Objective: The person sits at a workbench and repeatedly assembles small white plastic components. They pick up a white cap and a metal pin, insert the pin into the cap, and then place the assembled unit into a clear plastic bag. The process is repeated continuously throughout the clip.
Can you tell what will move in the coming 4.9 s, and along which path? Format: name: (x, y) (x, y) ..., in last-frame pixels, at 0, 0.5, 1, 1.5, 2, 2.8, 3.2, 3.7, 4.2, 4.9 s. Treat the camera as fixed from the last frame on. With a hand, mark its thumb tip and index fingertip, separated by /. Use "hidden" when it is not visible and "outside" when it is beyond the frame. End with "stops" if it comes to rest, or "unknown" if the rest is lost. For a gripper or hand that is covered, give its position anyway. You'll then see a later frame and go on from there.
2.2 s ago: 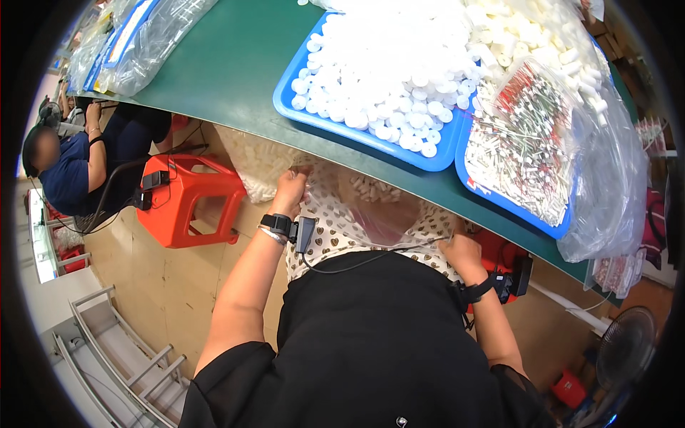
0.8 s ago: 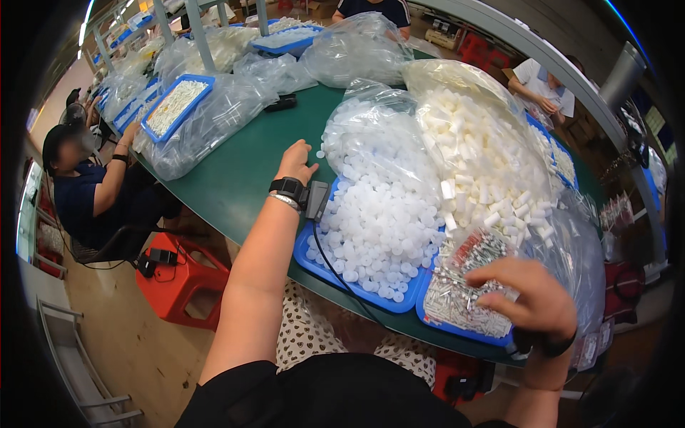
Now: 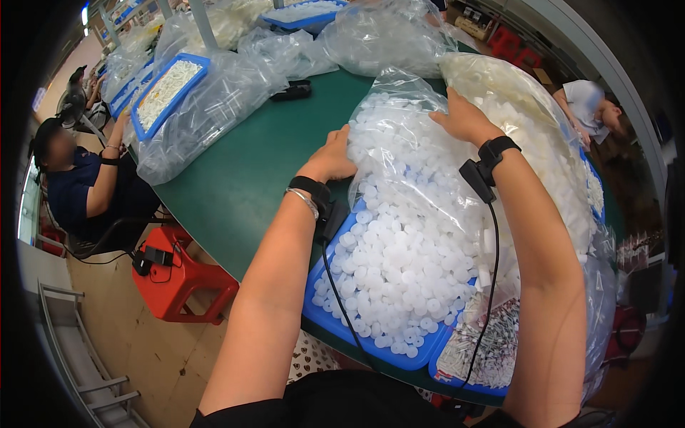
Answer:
clear plastic bag of white caps: (405, 139) (420, 146) (454, 135) (462, 137) (475, 155) (458, 161) (441, 156) (428, 142) (430, 142) (424, 144)
left hand: (348, 166)/(343, 128) (361, 166)/(357, 145) (372, 138)/(375, 147) (411, 228)/(409, 211) (409, 207)/(376, 159) (380, 144)/(382, 140) (409, 164)/(402, 153) (402, 159)/(400, 159) (415, 167)/(417, 163) (403, 158)/(407, 161)
right hand: (435, 116)/(450, 93) (471, 98)/(470, 104) (546, 99)/(535, 94) (556, 107)/(543, 103) (602, 151)/(583, 148) (566, 108)/(543, 101) (519, 92)/(486, 91) (485, 159)/(480, 169) (484, 173)/(477, 173) (469, 167)/(461, 179)

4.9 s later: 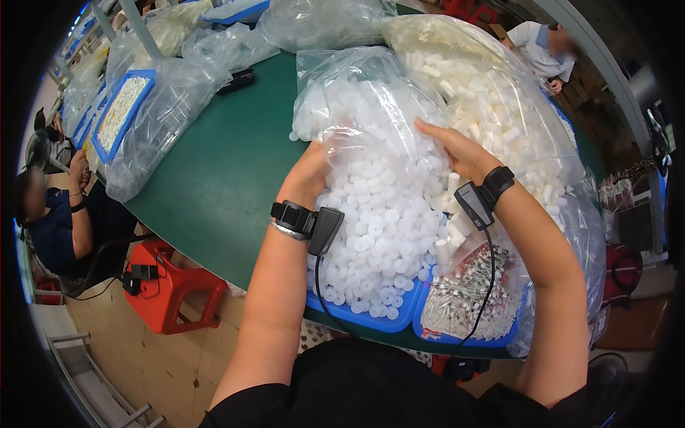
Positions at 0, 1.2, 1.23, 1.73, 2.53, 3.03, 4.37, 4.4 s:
clear plastic bag of white caps: (369, 107) (373, 99) (373, 99) (380, 102) (378, 100) (376, 104) (400, 59) (400, 57)
left hand: (347, 123)/(354, 126) (355, 130)/(362, 126) (351, 127)/(363, 125) (311, 113)/(342, 103) (297, 111)/(348, 106) (283, 112)/(345, 126) (243, 124)/(288, 141) (244, 124)/(288, 140)
right hand: (417, 121)/(414, 136) (473, 97)/(466, 97) (474, 96)/(465, 96) (464, 107)/(462, 81) (506, 84)/(505, 84) (479, 79)/(480, 72) outside outside

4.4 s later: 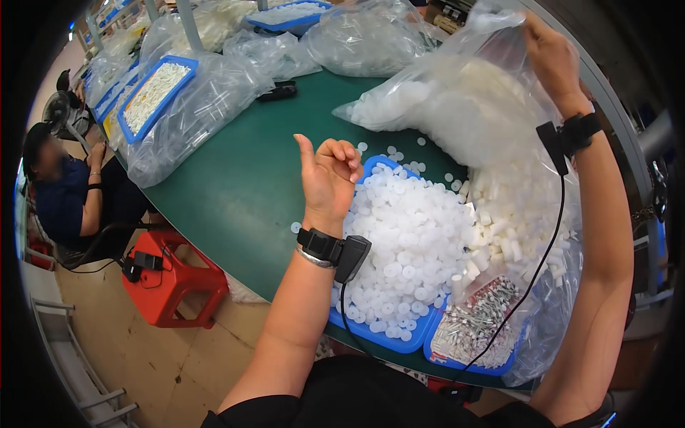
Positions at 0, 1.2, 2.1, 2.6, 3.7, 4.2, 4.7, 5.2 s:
clear plastic bag of white caps: (444, 98) (438, 117) (438, 117) (438, 117) (438, 117) (438, 117) (431, 129) (410, 110)
left hand: (293, 136)/(335, 160) (271, 195)/(282, 189) (380, 248)/(374, 219) (389, 269)/(382, 237) (358, 241)/(345, 214) (373, 265)/(368, 235) (373, 266)/(367, 238) (367, 296)/(365, 273)
right hand: (523, 25)/(517, 12) (416, 204)/(413, 175) (399, 235)/(404, 218) (401, 255)/(413, 219) (369, 179)/(369, 170) (357, 168)/(349, 168) (472, 131)/(493, 81) (468, 49)/(464, 46)

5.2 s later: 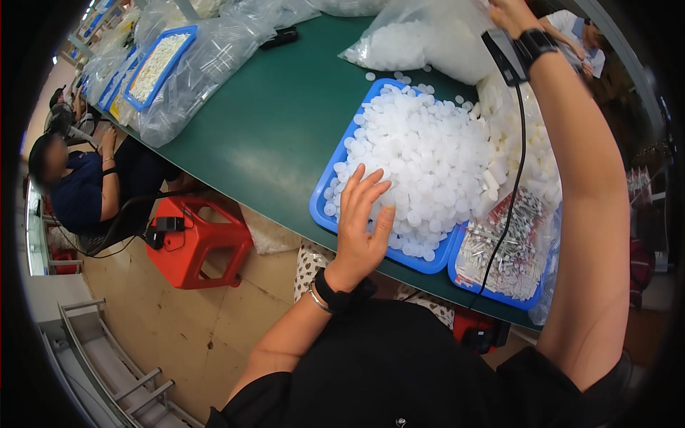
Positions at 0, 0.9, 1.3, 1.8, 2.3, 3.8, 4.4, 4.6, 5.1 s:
clear plastic bag of white caps: (428, 41) hidden hidden (283, 288) (273, 271) hidden hidden hidden hidden
clear plastic bag of assembled parts: hidden hidden hidden hidden (379, 266) (355, 255) (358, 257) (366, 258) (388, 275)
left hand: (393, 209)/(390, 184) (412, 234)/(406, 198) (302, 332)/(340, 248) (262, 292)/(283, 267) (343, 282)/(351, 274) (373, 288)/(372, 290) (357, 258)/(359, 248) (336, 245)/(342, 242) (331, 239)/(327, 231)

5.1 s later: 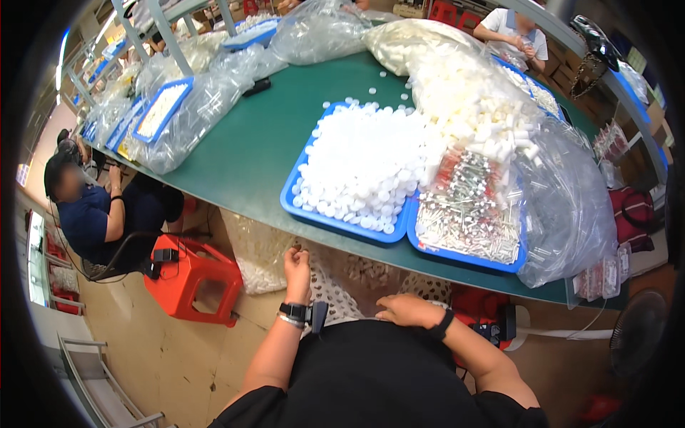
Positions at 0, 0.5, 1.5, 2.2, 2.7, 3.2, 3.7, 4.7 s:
large bag of cream plastic cylinders: (460, 80) (460, 80) (421, 84) (436, 103) stops
round white cap: hidden hidden hidden hidden hidden (416, 212) (440, 222) (425, 219)
red-tipped metal pin: hidden hidden hidden hidden hidden hidden (436, 215) (475, 208)
left hand: (306, 250)/(304, 246) (336, 258)/(341, 255) (404, 227)/(407, 217) (387, 199)/(395, 177) (395, 192)/(397, 176) (409, 208)/(419, 205) (435, 218)/(443, 209) (417, 211)/(432, 215)
right hand: (379, 316)/(381, 305) (476, 259)/(475, 245) (430, 81)/(433, 79) (470, 224)/(472, 217) (476, 211)/(476, 211) (484, 210)/(482, 207) (457, 224)/(460, 221) (466, 214)/(462, 209)

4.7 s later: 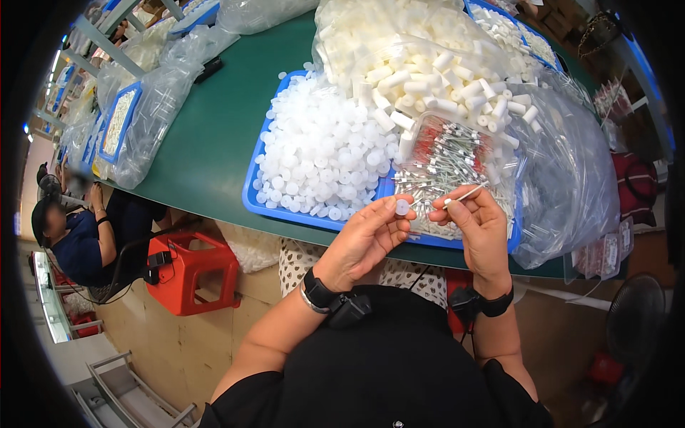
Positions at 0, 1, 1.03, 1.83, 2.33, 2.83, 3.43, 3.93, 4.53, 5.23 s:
round white cap: (402, 207) (408, 212) (408, 212) (405, 216) (363, 190) (369, 197) (369, 192) (395, 206) (401, 216) (382, 203)
red-tipped metal pin: (460, 197) (445, 205) (445, 207) (413, 218) (382, 201) (388, 208) (389, 200) (404, 211) (405, 219) (393, 215)
small white plastic sleeve: hidden hidden hidden hidden hidden hidden (423, 207) (412, 215) (405, 217) (397, 221)
left hand: (391, 200)/(411, 200) (395, 205)/(412, 201) (396, 206)/(411, 201) (396, 216)/(410, 210) (354, 189)/(368, 183) (360, 194)/(370, 187) (361, 190)/(372, 184) (387, 209)/(397, 196) (395, 216)/(403, 206) (377, 199)/(388, 194)
right hand: (449, 204)/(445, 196) (433, 209)/(435, 203) (432, 210)/(435, 204) (410, 229)/(409, 230) (429, 208)/(425, 202) (414, 222)/(418, 222) (426, 215)/(429, 211) (417, 213)/(412, 225) (407, 231)/(407, 222) (495, 176)/(499, 166)

